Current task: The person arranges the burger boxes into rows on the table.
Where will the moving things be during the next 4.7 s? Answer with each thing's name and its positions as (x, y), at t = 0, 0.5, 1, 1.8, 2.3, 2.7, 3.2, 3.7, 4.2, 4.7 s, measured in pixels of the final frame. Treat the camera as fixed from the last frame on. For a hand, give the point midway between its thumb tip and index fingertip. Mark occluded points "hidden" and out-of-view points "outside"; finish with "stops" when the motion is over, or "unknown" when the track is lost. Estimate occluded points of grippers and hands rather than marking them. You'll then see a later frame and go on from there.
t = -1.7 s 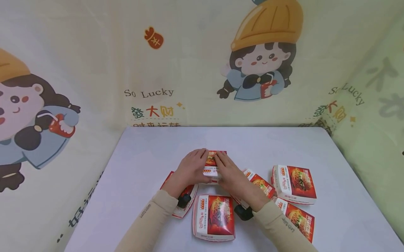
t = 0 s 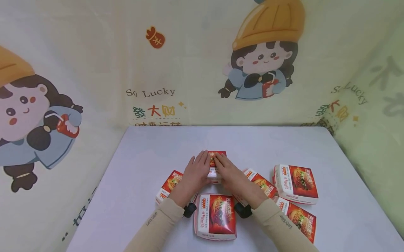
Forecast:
right hand: (218, 170) (218, 172) (218, 171) (219, 172) (230, 174) (238, 179) (250, 189) (253, 199) (254, 200) (256, 198)

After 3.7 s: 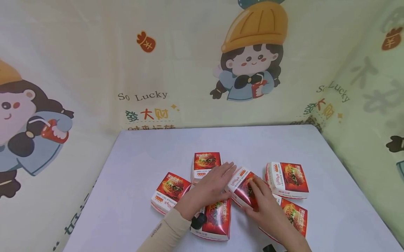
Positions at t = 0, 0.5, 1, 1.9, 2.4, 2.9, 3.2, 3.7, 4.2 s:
red and white burger box: (246, 189) (247, 189) (247, 188) (249, 186) (251, 184) (251, 183) stops
left hand: (235, 182) (242, 188) (242, 192) (239, 190) (238, 192) (238, 190) (238, 188) (237, 189) (243, 187)
right hand: (247, 196) (248, 197) (250, 195) (250, 192) (250, 190) (251, 189) (249, 188) (252, 189) (253, 189)

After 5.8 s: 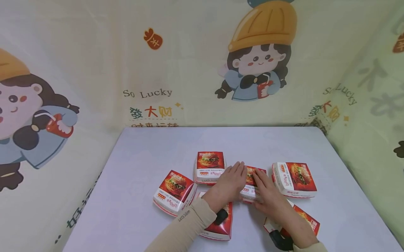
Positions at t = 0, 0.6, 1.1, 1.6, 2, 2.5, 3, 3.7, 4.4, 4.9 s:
red and white burger box: (251, 183) (252, 183) (252, 183) (251, 180) (250, 174) (247, 170) (245, 167) stops
left hand: (246, 186) (246, 187) (246, 184) (247, 181) (247, 176) (244, 171) (243, 169) (242, 168) (242, 171) (246, 172)
right hand: (254, 190) (255, 190) (255, 188) (255, 185) (255, 179) (252, 173) (252, 172) (251, 172) (252, 172) (256, 174)

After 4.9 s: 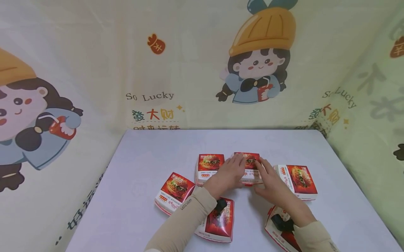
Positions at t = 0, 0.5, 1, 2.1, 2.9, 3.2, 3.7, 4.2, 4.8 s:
left hand: (246, 174) (263, 175) (275, 179) (282, 185) (285, 186) (287, 185) (287, 189) (288, 189) (287, 184)
right hand: (256, 176) (275, 173) (291, 181) (295, 184) (297, 186) (298, 188) (298, 188) (297, 186) (298, 185)

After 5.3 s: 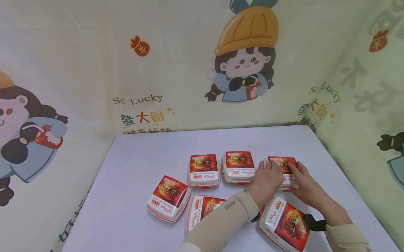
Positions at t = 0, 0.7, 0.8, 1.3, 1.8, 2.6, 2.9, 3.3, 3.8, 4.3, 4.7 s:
red and white burger box: (282, 173) (277, 168) stops
red and white burger box: (285, 225) (285, 225) (285, 225) (285, 225) (285, 225) (285, 225) (285, 225) (285, 225) (285, 223) (280, 221) (277, 223)
left hand: (278, 176) (274, 172) (274, 172) (276, 174) (275, 186) (275, 191) (274, 195) (270, 198) (271, 206) (276, 220) (275, 221)
right hand: (290, 179) (284, 173) (285, 173) (287, 174) (287, 179) (293, 183) (295, 189) (295, 197) (289, 219) (279, 221) (274, 220)

